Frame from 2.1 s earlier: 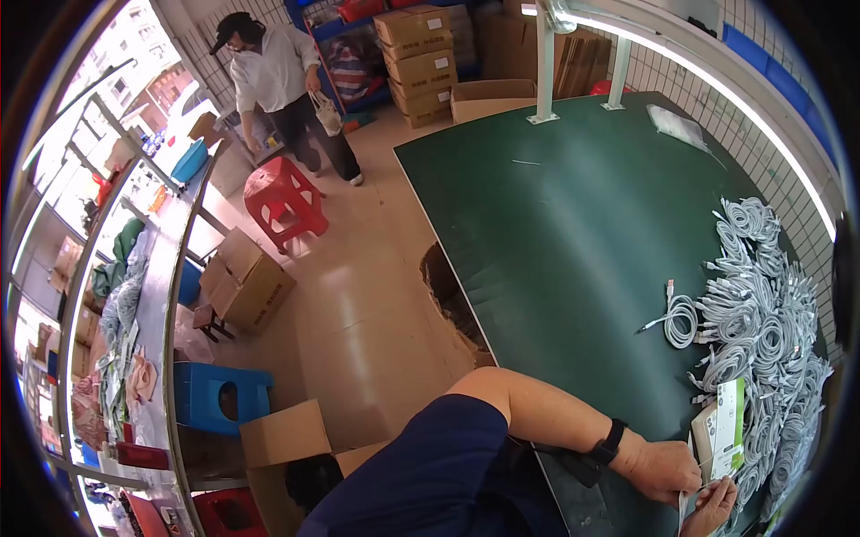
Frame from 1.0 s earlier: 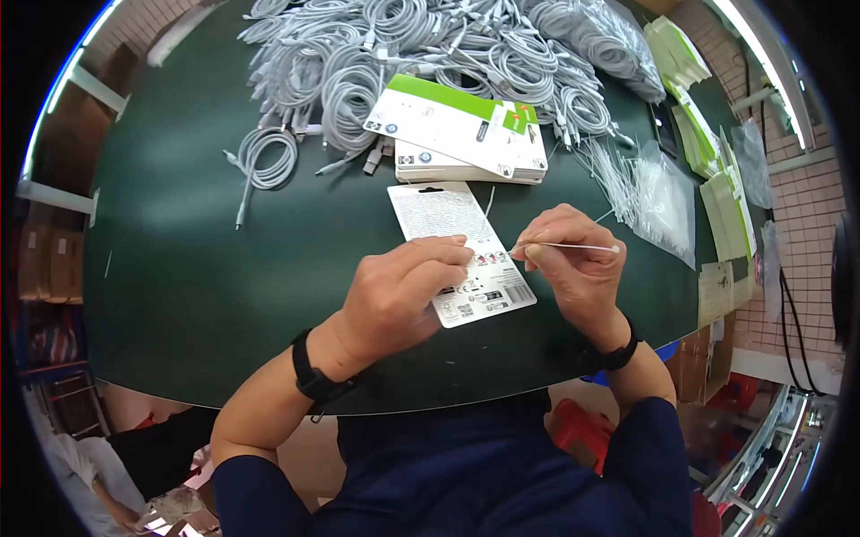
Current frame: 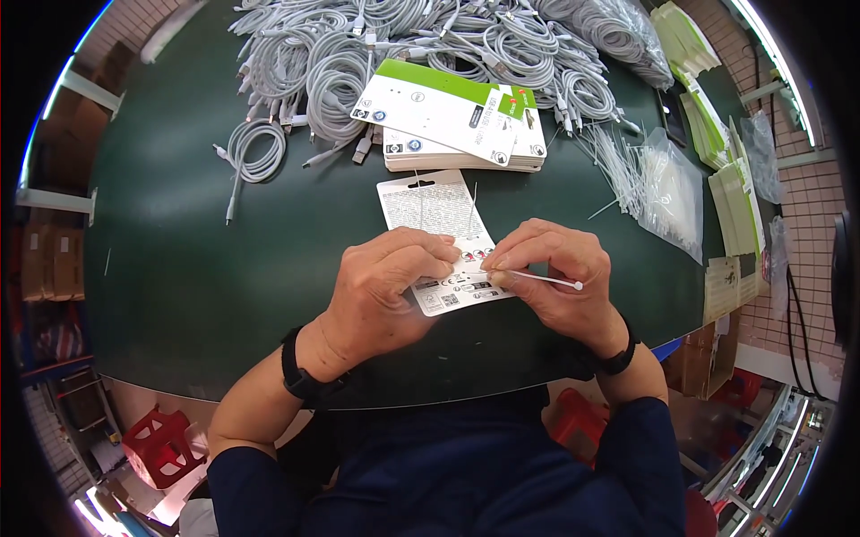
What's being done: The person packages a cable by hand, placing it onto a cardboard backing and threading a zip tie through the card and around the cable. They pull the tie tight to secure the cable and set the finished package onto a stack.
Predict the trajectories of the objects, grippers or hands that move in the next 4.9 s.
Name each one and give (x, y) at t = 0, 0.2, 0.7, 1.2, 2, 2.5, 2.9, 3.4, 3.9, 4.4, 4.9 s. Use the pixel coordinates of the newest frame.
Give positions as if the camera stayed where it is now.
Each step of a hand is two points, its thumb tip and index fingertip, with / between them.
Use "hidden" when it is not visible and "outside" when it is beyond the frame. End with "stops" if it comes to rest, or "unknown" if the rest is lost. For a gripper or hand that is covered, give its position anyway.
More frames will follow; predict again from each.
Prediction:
green and white card with coiled cable attached: (443, 242) (444, 240) (449, 250) (485, 234) (472, 218) (485, 193) (479, 185) (480, 190) (480, 195) (481, 200) (493, 222)
white zip tie: (533, 278) (524, 275) (502, 244) hidden hidden (496, 199) (488, 211) (481, 223) (484, 227) (480, 265) (528, 206)
left hand: (460, 289)/(445, 274) (458, 289)/(443, 274) (458, 287)/(456, 275) (482, 194)/(486, 179) (459, 154)/(472, 140) (479, 198)/(487, 164) (462, 186)/(473, 140) unknown
right hand: (492, 278)/(500, 268) (488, 278)/(494, 266) (483, 287)/(480, 277) (538, 172)/(541, 171) (489, 207)/(482, 195) (498, 200)/(508, 192) (489, 234)/(504, 234) (473, 268)/(497, 269) (470, 285)/(500, 281) (467, 264)/(476, 256) (513, 213)/(529, 202)

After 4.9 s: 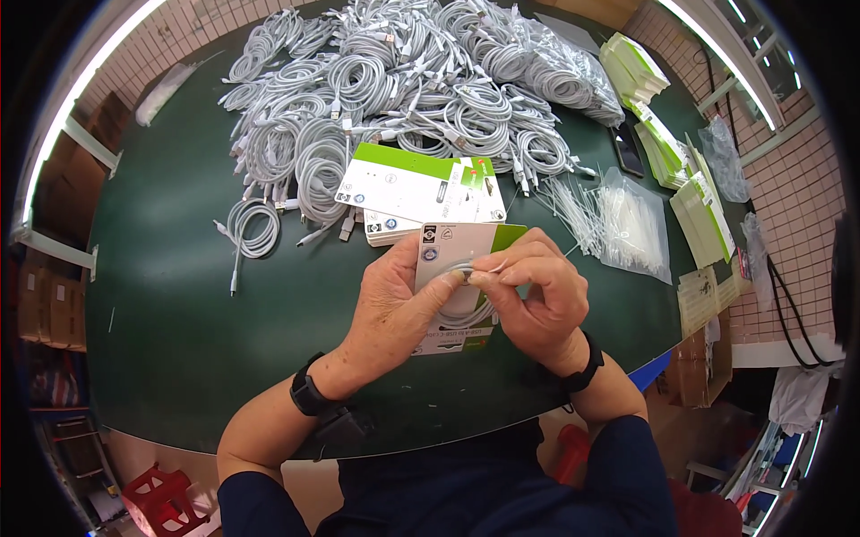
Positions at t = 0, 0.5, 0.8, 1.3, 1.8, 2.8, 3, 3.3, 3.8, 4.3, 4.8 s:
green and white card with coiled cable attached: (464, 286) (465, 286) (461, 281) (460, 280) (460, 281) (461, 284) (460, 286) (458, 288) (454, 288) (477, 300) (470, 303)
white zip tie: (489, 270) (477, 265) (476, 264) (474, 268) (473, 270) (472, 273) (473, 274) (470, 277) (469, 277) (484, 301) (473, 301)
left hand: (456, 277)/(463, 239) (460, 275)/(464, 238) (455, 269)/(460, 233) (453, 268)/(457, 234) (454, 268)/(458, 234) (456, 272)/(459, 237) (459, 275)/(460, 240) (458, 278)/(457, 244) (458, 282)/(456, 248) (472, 299)/(466, 267) (469, 301)/(463, 268)
right hand: (478, 277)/(488, 268) (489, 264)/(485, 257) (488, 283)/(483, 282) (486, 280)/(486, 279) unknown

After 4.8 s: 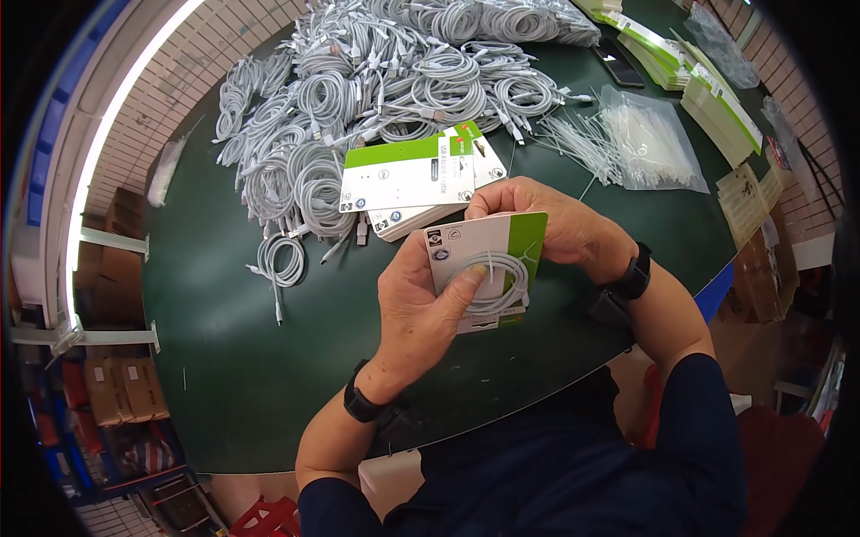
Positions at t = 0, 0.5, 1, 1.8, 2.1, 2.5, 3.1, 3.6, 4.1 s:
green and white card with coiled cable attached: (485, 271) (486, 284) (436, 259) (431, 247) (427, 244) (457, 233) (469, 232) (454, 246) (196, 272)
left hand: (483, 269)/(468, 238) (490, 279)/(469, 250) (437, 233)/(419, 210) (428, 226)/(416, 190) (417, 218)/(412, 188) (451, 224)/(431, 193) (482, 262)/(485, 243) (455, 280)/(440, 238) (227, 284)/(232, 272)
right hand: (480, 229)/(481, 232) (462, 225)/(473, 224) (483, 177)/(481, 183) (462, 273)/(443, 228) (459, 281)/(442, 228) (473, 215)/(458, 206) (495, 211)/(477, 203) (492, 214)/(468, 201) (471, 237)/(457, 236)

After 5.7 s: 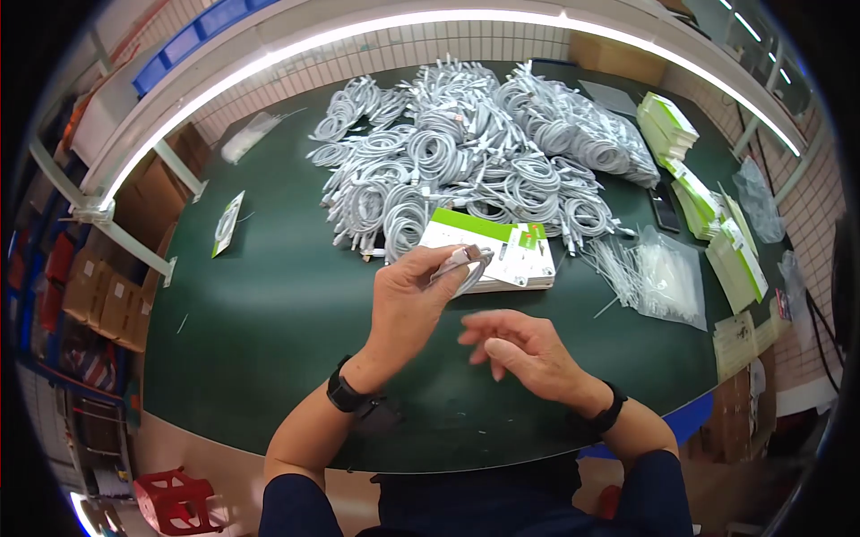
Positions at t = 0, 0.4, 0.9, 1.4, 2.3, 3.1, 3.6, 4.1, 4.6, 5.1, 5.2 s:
coiled white USB cable: (460, 270) (530, 276) (528, 282) (557, 259) (480, 341) (480, 337) (482, 331) (477, 346) (475, 358) (470, 345) (470, 337)
left hand: (459, 275)/(459, 247) (527, 313)/(550, 288) (514, 323)/(529, 315) (489, 276)/(487, 244) (477, 306)/(494, 315) (481, 310)/(484, 315) (479, 307)/(485, 302) (482, 326)/(482, 321) (478, 355)/(478, 332) (472, 336)/(466, 304) (477, 336)/(469, 292)
right hand: (494, 336)/(474, 325) (555, 284)/(508, 283) (571, 268)/(532, 274) (584, 266)/(554, 259) (503, 331)/(489, 351) (499, 320)/(486, 340) (505, 310)/(491, 332) (491, 332)/(488, 341) (490, 355)/(490, 369) (484, 351)/(482, 357) (488, 343)/(485, 352)

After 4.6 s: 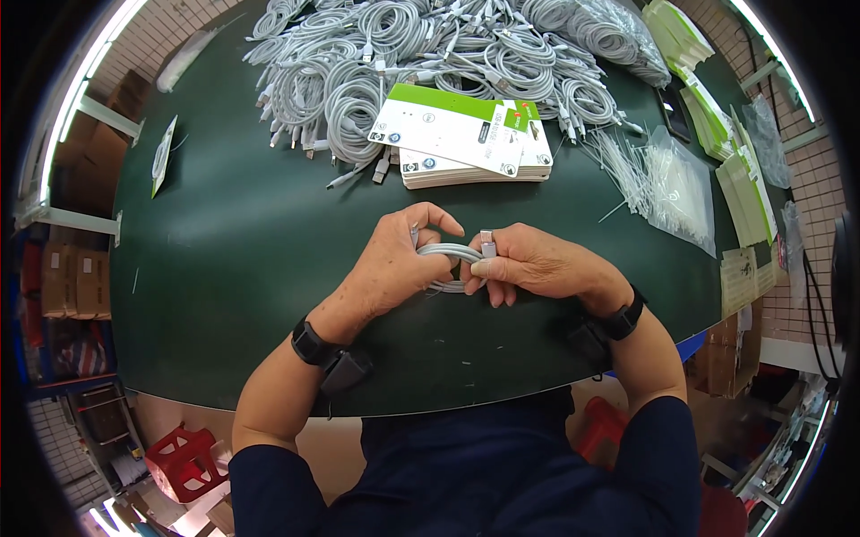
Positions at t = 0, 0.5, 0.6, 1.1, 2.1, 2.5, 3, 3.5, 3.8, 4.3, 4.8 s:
coiled white USB cable: (450, 267) (443, 252) (443, 241) (473, 199) (500, 209) (505, 226) (504, 224) (509, 211) (562, 145) (572, 130) (592, 119)
green and white backing card: (447, 129) (447, 129) (447, 129) (447, 129) (447, 129) (447, 129) (447, 129) (447, 129) (447, 129) (464, 126) (472, 121)
left hand: (454, 264)/(452, 235) (445, 240)/(436, 201) (451, 241)/(438, 185) (489, 255)/(523, 190) (504, 251)/(523, 232) (498, 272)/(527, 255) (490, 277)/(512, 258) (491, 273)/(513, 253) (467, 187)/(483, 122) (465, 174)/(475, 107) (447, 154)/(457, 143)
right hand: (468, 265)/(470, 281) (460, 260)/(458, 266) (465, 250)/(463, 260) (497, 206)/(483, 224) (492, 263)/(495, 193) (496, 271)/(512, 242) (513, 280)/(510, 248) (529, 255)/(526, 231) (565, 194)/(569, 175) (570, 172)/(572, 152) (582, 166)/(590, 147)

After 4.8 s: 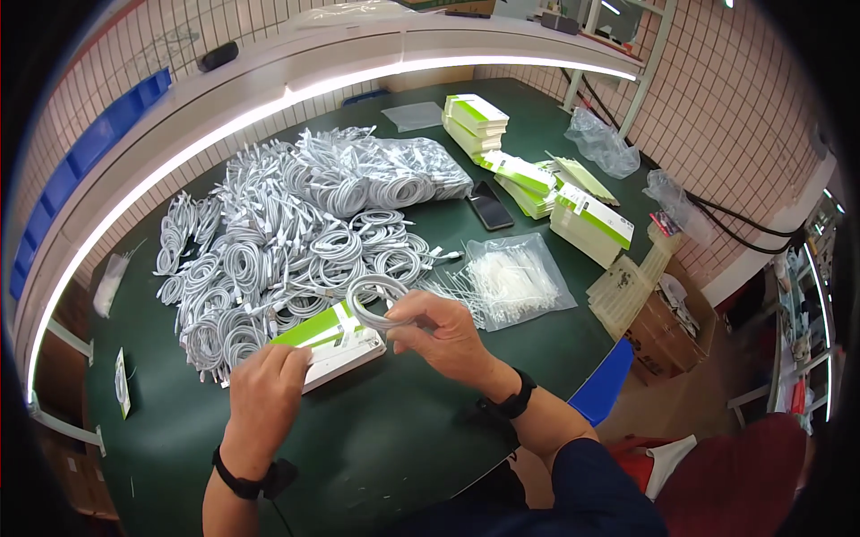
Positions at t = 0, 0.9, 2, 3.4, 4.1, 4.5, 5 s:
coiled white USB cable: (379, 301) (343, 377) (319, 391) (336, 403) (345, 410) stops
green and white backing card: (306, 342) (327, 437) (319, 400) (328, 416) (337, 425) stops
left hand: (301, 372)/(303, 363) (334, 445)/(361, 440) (329, 426)/(331, 398) (343, 420)/(342, 408) (337, 414)/(343, 412) (337, 413)/(344, 410) (338, 420)/(336, 408)
right hand: (386, 340)/(385, 324) (358, 412)/(350, 402) (344, 429)/(342, 419) (365, 441)/(345, 427) (373, 443)/(350, 432) (369, 442)/(353, 431) (367, 448)/(354, 436)

